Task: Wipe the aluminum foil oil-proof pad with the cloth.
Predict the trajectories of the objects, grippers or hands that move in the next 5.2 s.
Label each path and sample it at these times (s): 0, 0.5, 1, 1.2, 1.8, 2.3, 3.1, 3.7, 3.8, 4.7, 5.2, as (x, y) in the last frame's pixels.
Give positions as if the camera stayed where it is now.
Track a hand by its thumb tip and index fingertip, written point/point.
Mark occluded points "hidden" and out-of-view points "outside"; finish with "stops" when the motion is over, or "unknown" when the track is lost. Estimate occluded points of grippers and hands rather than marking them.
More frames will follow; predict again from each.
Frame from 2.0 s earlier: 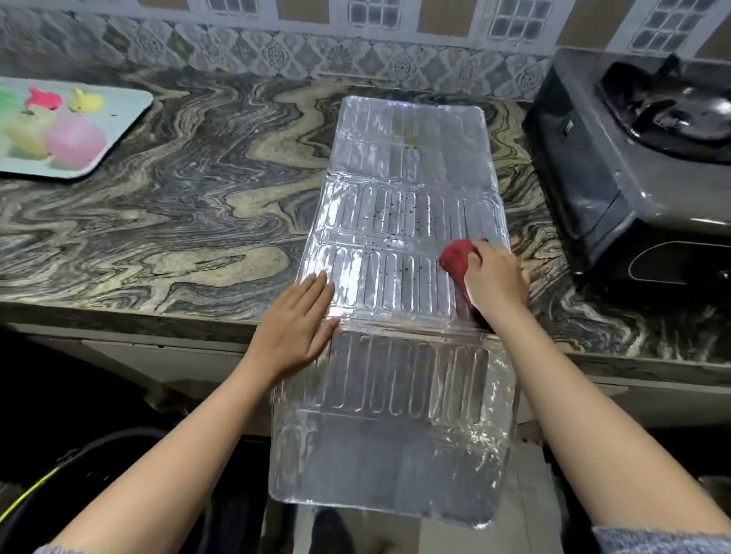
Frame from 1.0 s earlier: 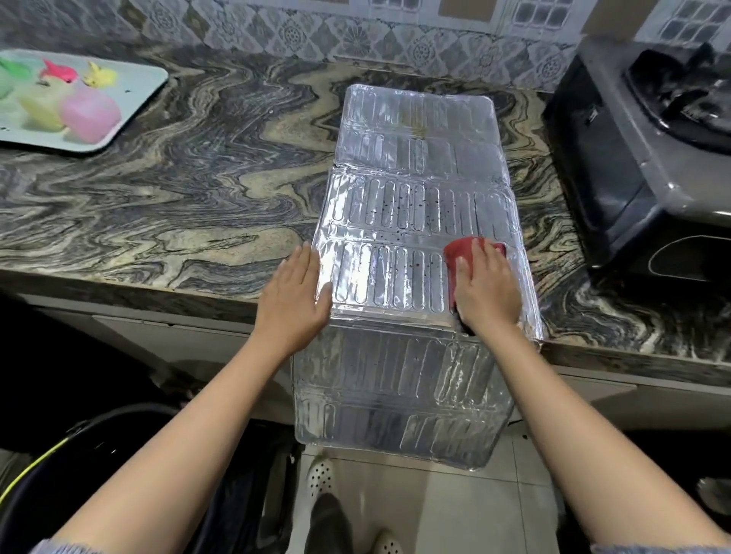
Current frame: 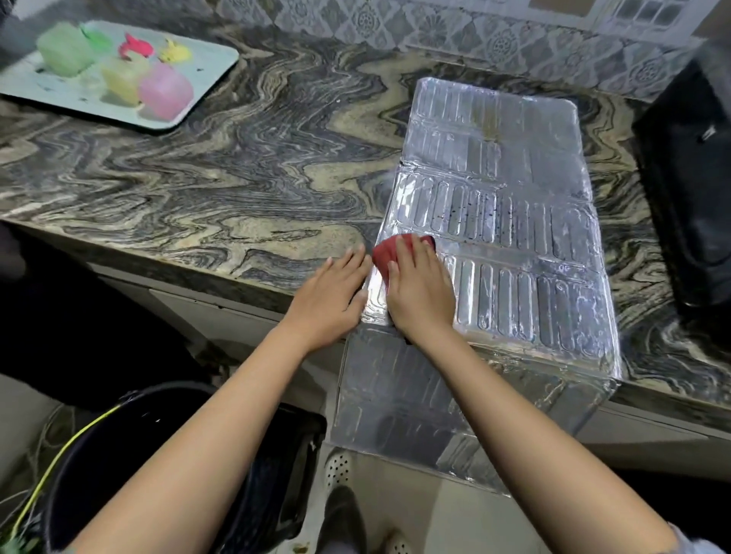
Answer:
red cloth with black trim: (399, 252) (468, 232) (530, 245) (578, 238) (444, 200) (427, 174) (544, 190) (494, 147) (469, 143) (520, 146) (573, 147)
aluminum foil oil-proof pad: (493, 286) (488, 274) (493, 272) (497, 264) (497, 252) (497, 247) (490, 245) (493, 226) (494, 223) (495, 228) (500, 225)
left hand: (367, 286)/(370, 250) (369, 289)/(373, 256) (411, 237)/(403, 202) (410, 236)/(404, 200) (406, 233)/(399, 198) (406, 233)/(396, 197) (428, 179)/(408, 148) (427, 178)/(410, 142) (427, 177)/(409, 141) (422, 173)/(409, 144) (424, 172)/(410, 145)
right hand: (393, 259)/(401, 232) (471, 233)/(481, 214) (538, 248)/(544, 230) (589, 239)/(601, 226) (441, 206)/(444, 183) (437, 174)/(439, 156) (555, 190)/(563, 175) (494, 149)/(501, 134) (467, 145)/(470, 128) (524, 143)/(529, 132) (578, 145)/(589, 137)

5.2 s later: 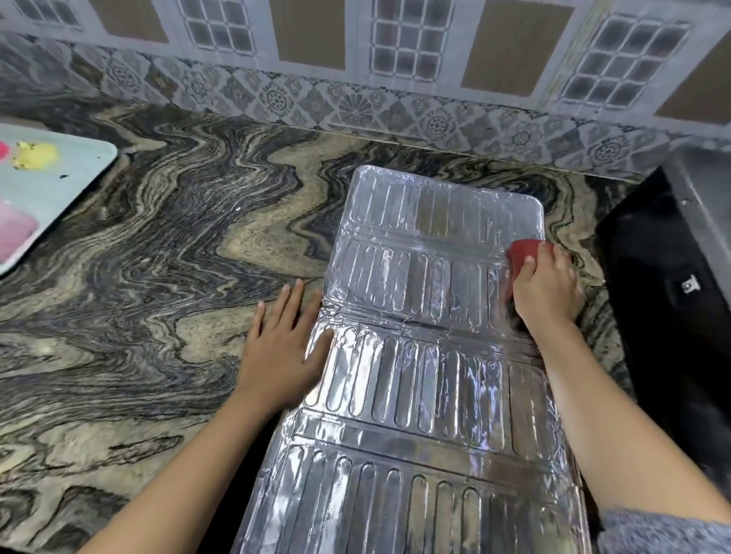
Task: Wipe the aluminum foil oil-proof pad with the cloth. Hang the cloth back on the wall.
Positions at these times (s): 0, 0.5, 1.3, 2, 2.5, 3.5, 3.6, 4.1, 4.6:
red cloth with black trim: (527, 258) (372, 234) (500, 228) (382, 180) (337, 236) (348, 295) (351, 304) (541, 284) outside
aluminum foil oil-proof pad: (420, 440) (417, 421) (422, 430) (422, 403) (423, 409) (428, 426) stops
left hand: (329, 330)/(316, 282) (331, 325)/(311, 278) (326, 324)/(317, 280) (326, 322)/(311, 277) (325, 321)/(311, 275) (315, 291)/(271, 202) (332, 290)/(293, 171) (536, 259)/(561, 202) unknown
right hand: (532, 260)/(545, 244) (371, 237)/(374, 214) (504, 227)/(518, 215) (375, 183)/(386, 165) (327, 233)/(330, 206) (358, 240)/(345, 222) (354, 240)/(340, 214) outside unknown

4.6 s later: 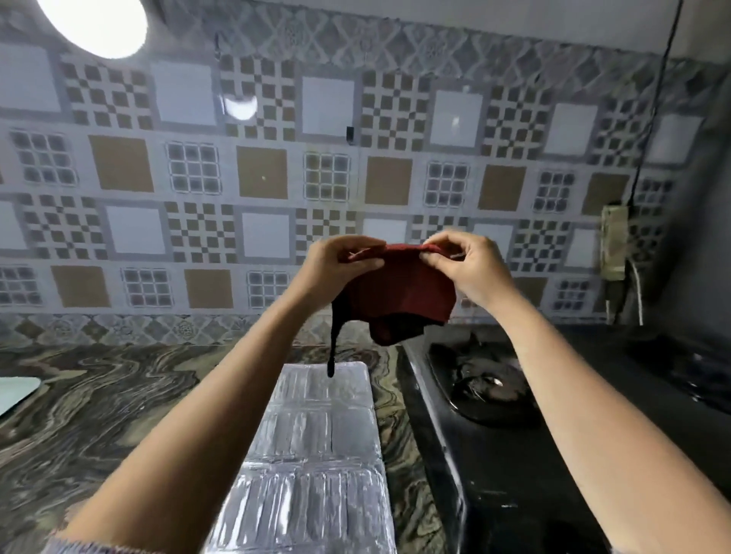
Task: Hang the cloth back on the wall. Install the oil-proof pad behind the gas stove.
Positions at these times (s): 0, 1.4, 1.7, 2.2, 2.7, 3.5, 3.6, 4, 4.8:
red cloth with black trim: (395, 291) (365, 151) (349, 153) (348, 166) stops
aluminum foil oil-proof pad: (306, 497) (306, 497) (306, 497) (306, 497) (306, 497) (306, 497) (306, 497) (306, 497) outside
left hand: (385, 260)/(388, 239) (352, 125)/(350, 116) (336, 128)/(334, 121) (337, 148)/(334, 143) (336, 161)/(333, 153) (247, 265)/(221, 255) (224, 315)/(192, 308) outside outside
right hand: (421, 254)/(420, 249) (376, 126)/(376, 127) (357, 127)/(361, 130) (357, 144)/(354, 144) (364, 159)/(360, 145) (272, 245)/(259, 233) (249, 288)/(234, 275) outside outside

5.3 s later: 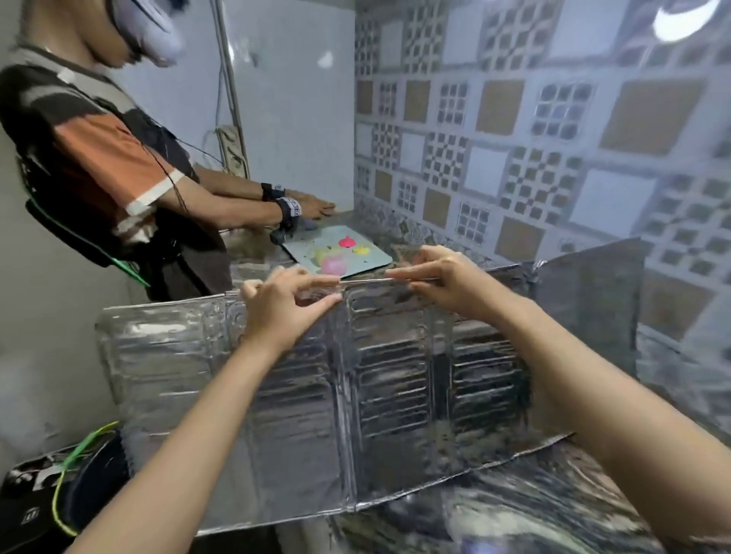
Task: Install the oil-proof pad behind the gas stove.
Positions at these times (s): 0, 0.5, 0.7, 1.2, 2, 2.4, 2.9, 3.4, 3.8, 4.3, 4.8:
aluminum foil oil-proof pad: (383, 388) (414, 358) (442, 334) (575, 311) outside outside outside outside outside outside outside
left hand: (347, 293)/(341, 277) (390, 260)/(388, 251) (423, 245)/(420, 239) (556, 231)/(559, 220) outside outside outside outside outside outside outside
right hand: (411, 289)/(392, 273) (576, 274)/(561, 260) (607, 264)/(593, 250) outside outside outside outside outside outside outside outside

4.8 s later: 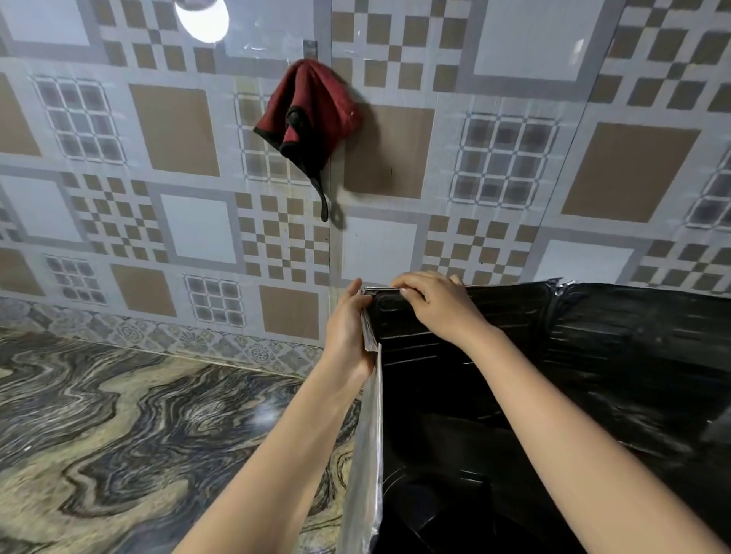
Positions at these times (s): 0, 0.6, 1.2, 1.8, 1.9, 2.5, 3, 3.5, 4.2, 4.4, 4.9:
aluminum foil oil-proof pad: (457, 366) (477, 379) (474, 386) (482, 392) (475, 387) (487, 397) (486, 401) (485, 410) (497, 377) (505, 365) (493, 363)
left hand: (375, 298)/(367, 277) (396, 304)/(393, 279) (409, 331)/(423, 309) (393, 348)/(388, 318) (377, 346)/(387, 329) (411, 419)/(408, 383) (395, 430)/(419, 395) (419, 428)/(381, 346) (440, 319)/(419, 282) (480, 308)/(473, 275) (572, 291)/(579, 284)
right hand: (403, 284)/(389, 282) (426, 290)/(416, 286) (435, 292)/(424, 289) (425, 296)/(413, 291) (426, 296)/(413, 293) (426, 296)/(413, 292) (423, 297)/(409, 293) (423, 300)/(410, 297) (482, 297)/(464, 288) (559, 296)/(539, 286) (652, 302)/(632, 295)

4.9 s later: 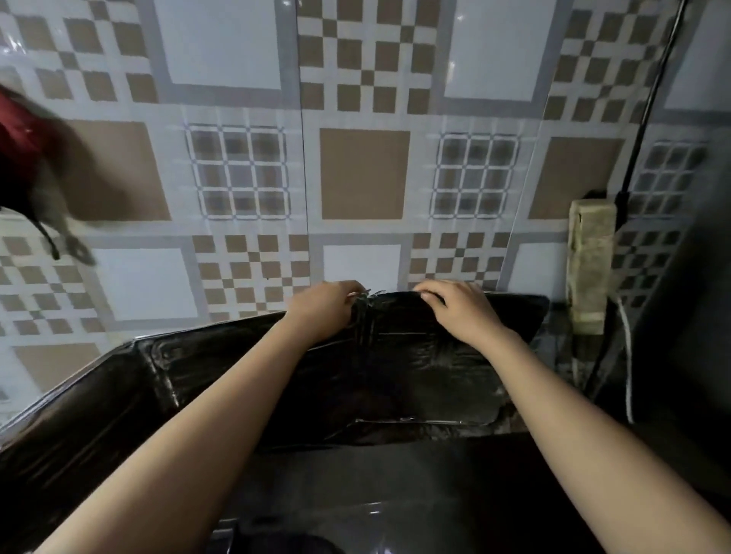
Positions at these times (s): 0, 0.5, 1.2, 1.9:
aluminum foil oil-proof pad: (286, 383) (307, 385) (323, 385) (320, 388)
left hand: (351, 294)/(364, 285) (385, 313)/(401, 310) (404, 315)/(419, 307) (408, 314)/(409, 299)
right hand: (423, 292)/(412, 287) (453, 301)/(444, 301) (441, 311)/(429, 302) (459, 316)/(447, 308)

